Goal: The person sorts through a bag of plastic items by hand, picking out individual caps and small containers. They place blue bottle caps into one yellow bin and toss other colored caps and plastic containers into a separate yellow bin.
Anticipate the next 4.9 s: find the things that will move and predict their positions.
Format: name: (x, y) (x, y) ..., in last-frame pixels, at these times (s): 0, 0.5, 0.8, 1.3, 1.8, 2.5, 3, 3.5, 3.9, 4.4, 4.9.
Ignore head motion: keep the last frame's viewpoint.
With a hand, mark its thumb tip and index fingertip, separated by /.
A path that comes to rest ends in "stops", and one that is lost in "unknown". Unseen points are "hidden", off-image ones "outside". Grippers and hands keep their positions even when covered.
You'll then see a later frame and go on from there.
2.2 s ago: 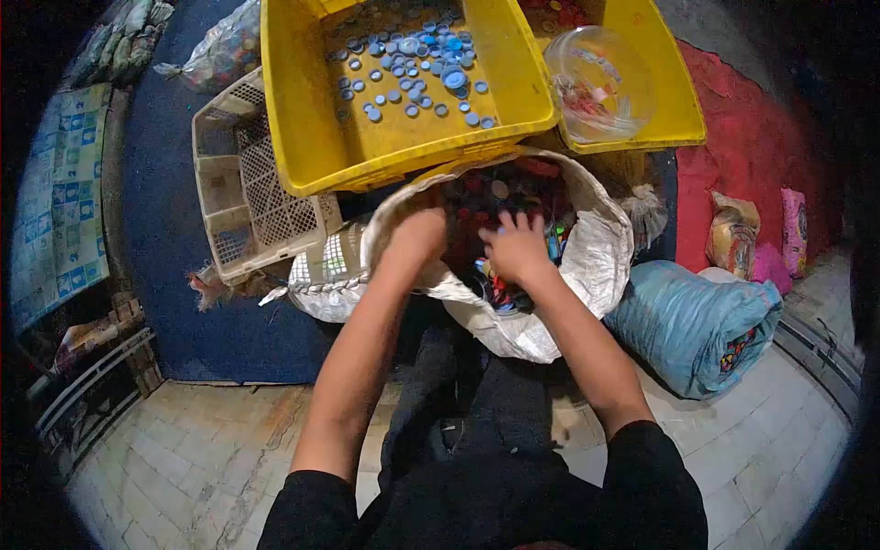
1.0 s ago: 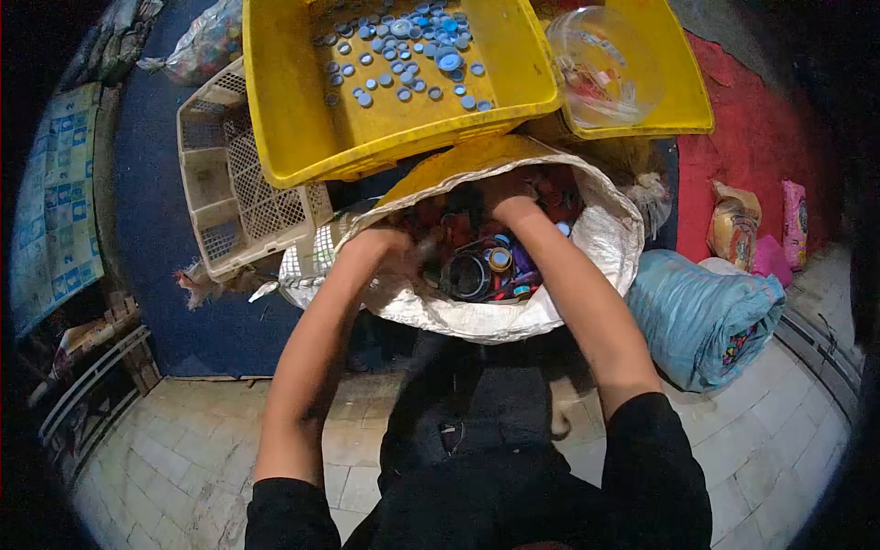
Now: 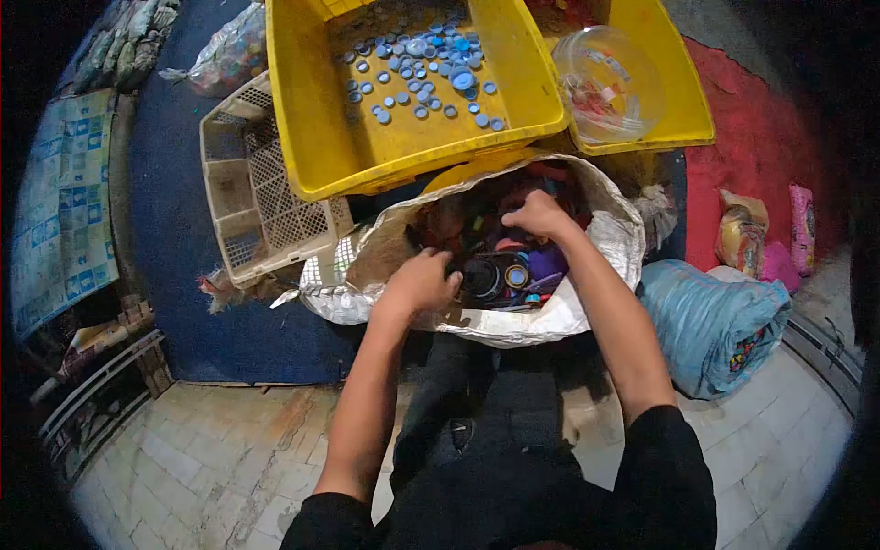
large blue cap: hidden (522, 260) (490, 272) (475, 264) stops
yellow-orange cap: hidden (545, 288) (515, 290) hidden hidden hidden hidden hidden hidden hidden hidden
blue bottle cap: hidden hidden hidden hidden hidden (463, 245) (477, 280) (415, 211) hidden hidden hidden
blue bottle cap: hidden hidden hidden hidden hidden hidden (524, 272) (480, 198) hidden hidden hidden
left hand: (458, 277)/(448, 256) (513, 264)/(502, 234) (504, 292)/(487, 258) (473, 267)/(466, 258) (477, 222)/(472, 213) (466, 250)/(457, 249) (466, 267)/(486, 259) (384, 198)/(425, 199) (403, 259)/(417, 240) (452, 304)/(455, 292) (474, 287)/(476, 270)
right hand: (506, 216)/(506, 215) (539, 231)/(515, 243) (513, 261)/(501, 261) (507, 232)/(509, 220) (520, 230)/(522, 227) (507, 227)/(505, 219) (530, 263)/(515, 255) (490, 188)/(495, 168) (521, 223)/(526, 214) (504, 199)/(506, 190) (519, 244)/(511, 239)

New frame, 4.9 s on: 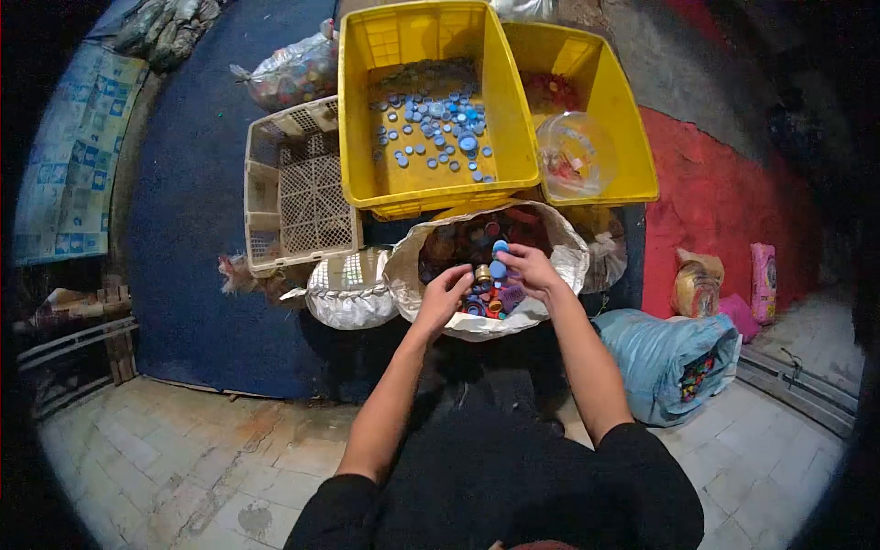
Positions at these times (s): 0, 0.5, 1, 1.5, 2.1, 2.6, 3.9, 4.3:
handful of blue caps: (499, 258) (527, 301) (523, 285) (524, 290) (538, 284) (514, 278) hidden hidden
left hand: (470, 277)/(470, 271) (524, 286)/(521, 277) (520, 287)/(513, 273) (523, 293)/(505, 278) (498, 277)/(485, 255) (503, 287)/(498, 283) (463, 289)/(456, 279) (473, 248)/(474, 235)
right hand: (501, 254)/(495, 253) (530, 298)/(516, 288) (535, 275)/(517, 264) (527, 271)/(507, 277) (552, 261)/(523, 267) (530, 261)/(508, 263) (488, 267)/(491, 259) (469, 296)/(473, 285)

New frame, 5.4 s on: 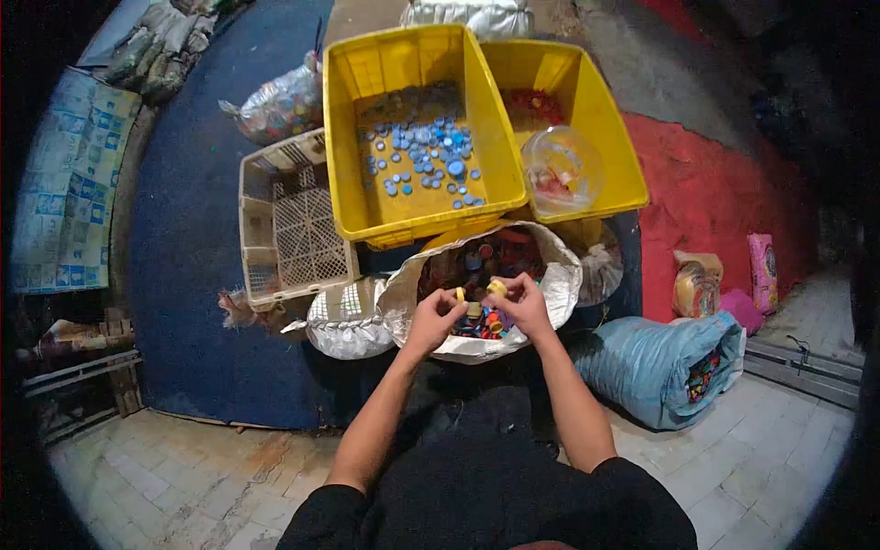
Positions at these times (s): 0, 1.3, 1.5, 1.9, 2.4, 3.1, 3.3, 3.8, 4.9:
light blue flip cap: hidden hidden hidden hidden hidden (476, 299) (488, 297) hidden (546, 307)
left hand: (467, 307)/(456, 307) (504, 287)/(498, 282) (488, 328)/(477, 320) (481, 360)/(473, 350) (458, 305)/(452, 295) (467, 301)/(469, 294) (466, 294)/(468, 288) (440, 305)/(423, 300) (476, 242)/(471, 234)
right hand: (493, 297)/(507, 288) (555, 287)/(555, 274) (526, 292)/(526, 282) (485, 277)/(483, 268) (477, 295)/(480, 283) (471, 314)/(474, 298) (484, 302)/(480, 296) (476, 285)/(478, 275) (538, 316)/(542, 303)

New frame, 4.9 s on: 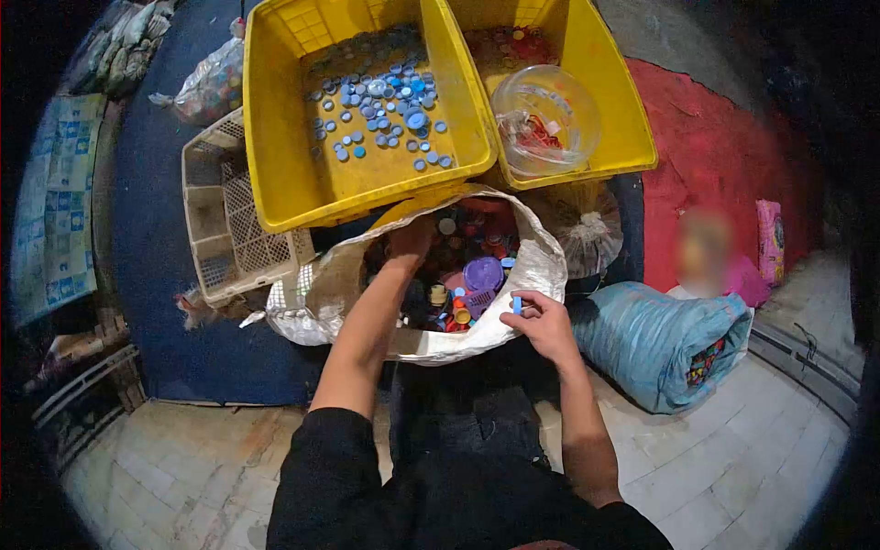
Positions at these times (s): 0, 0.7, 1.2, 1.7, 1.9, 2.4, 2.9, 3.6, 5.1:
light blue flip cap: (517, 305) (499, 297) (483, 289) (386, 176) hidden hidden hidden hidden hidden
blue bottle cap: hidden (422, 328) (428, 319) (370, 204) hidden hidden hidden hidden hidden
left hand: (435, 214)/(431, 204) (425, 331)/(419, 318) (431, 321)/(430, 302) (361, 196)/(359, 174) (306, 201)/(305, 177) (450, 338)/(440, 320) (473, 365)/(461, 347) (410, 266)/(395, 266) (440, 322)/(420, 294)
right hand: (505, 319)/(513, 299) (478, 243)/(478, 239) (499, 275)/(497, 290) (384, 195)/(398, 170) (427, 159)/(447, 135) (477, 345)/(478, 328) (451, 255)/(447, 238) (430, 256)/(424, 236) (423, 224)/(421, 208)

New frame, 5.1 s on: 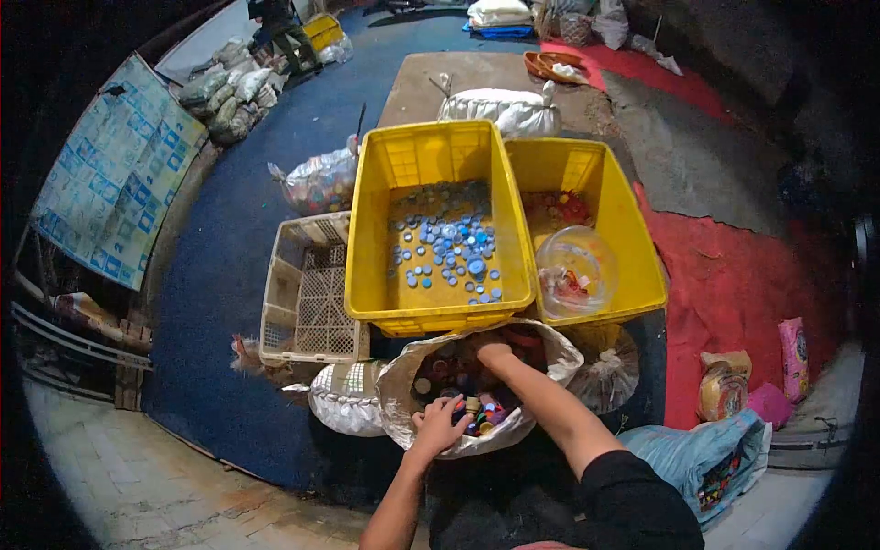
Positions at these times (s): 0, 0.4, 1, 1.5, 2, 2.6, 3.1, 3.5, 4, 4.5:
blue bottle cap: hidden (515, 403) (517, 431) (498, 322) hidden hidden hidden hidden hidden hidden
yellow bottle cap: hidden hidden hidden hidden hidden hidden (481, 375) (471, 394) (456, 409) (486, 421)
blue bottle cap: hidden hidden hidden hidden hidden hidden (495, 379) (493, 398) (502, 403) (505, 406)
left hand: (472, 418)/(459, 396) (515, 425)/(509, 390) (518, 445)/(514, 430) (459, 323)/(459, 325) (453, 414)/(451, 409) (459, 419)/(453, 411) (463, 398)/(460, 391) (480, 395)/(475, 388) (450, 398)/(466, 406) (487, 405)/(480, 396)
right hand: (469, 348)/(470, 336) (517, 401)/(510, 383) (535, 427)/(517, 410) (527, 315)/(512, 304) (503, 388)/(511, 369) (494, 358)/(497, 340) (475, 380)/(483, 362) (480, 407)/(479, 381) (486, 411)/(489, 390) (492, 414)/(491, 393)

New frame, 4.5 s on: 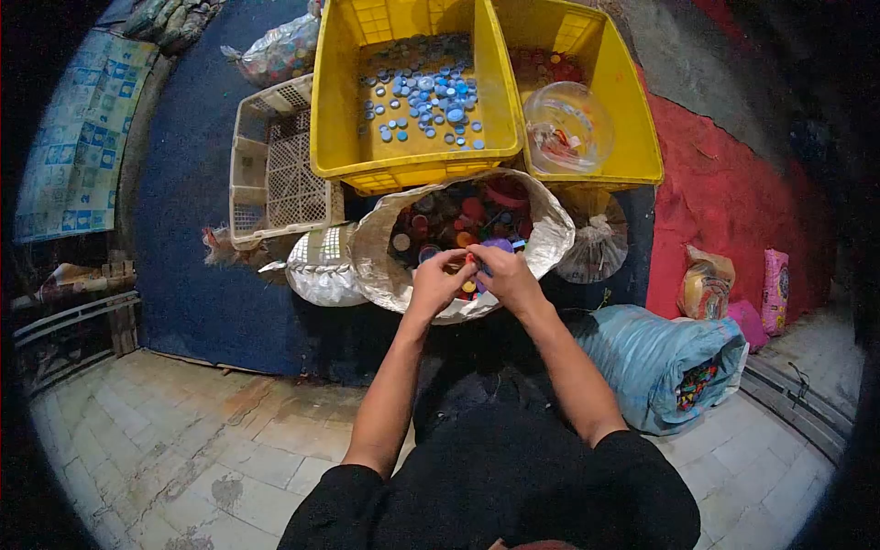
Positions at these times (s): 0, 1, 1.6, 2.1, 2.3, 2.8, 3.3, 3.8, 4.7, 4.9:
blue bottle cap: hidden (452, 268) (431, 284) (435, 286) (438, 280) (445, 213) hidden hidden hidden hidden
blue bottle cap: (491, 264) (499, 271) hidden hidden hidden (470, 213) hidden hidden hidden hidden
left hand: (471, 262)/(462, 252) (442, 256)/(454, 252) (424, 266)/(434, 266) (424, 271)/(439, 267) (426, 268)/(442, 261) (434, 199)/(444, 191) (414, 222)/(422, 220) (464, 300)/(458, 277) (445, 274)/(440, 262) (449, 242)/(449, 233)
right hand: (476, 272)/(474, 248) (492, 254)/(487, 248) (501, 210)/(508, 213) (502, 216)/(510, 214) (498, 217)/(502, 221) (474, 185)/(461, 193) (501, 222)/(502, 215) (492, 284)/(498, 245) (477, 241)/(480, 239) (489, 246)/(486, 243)

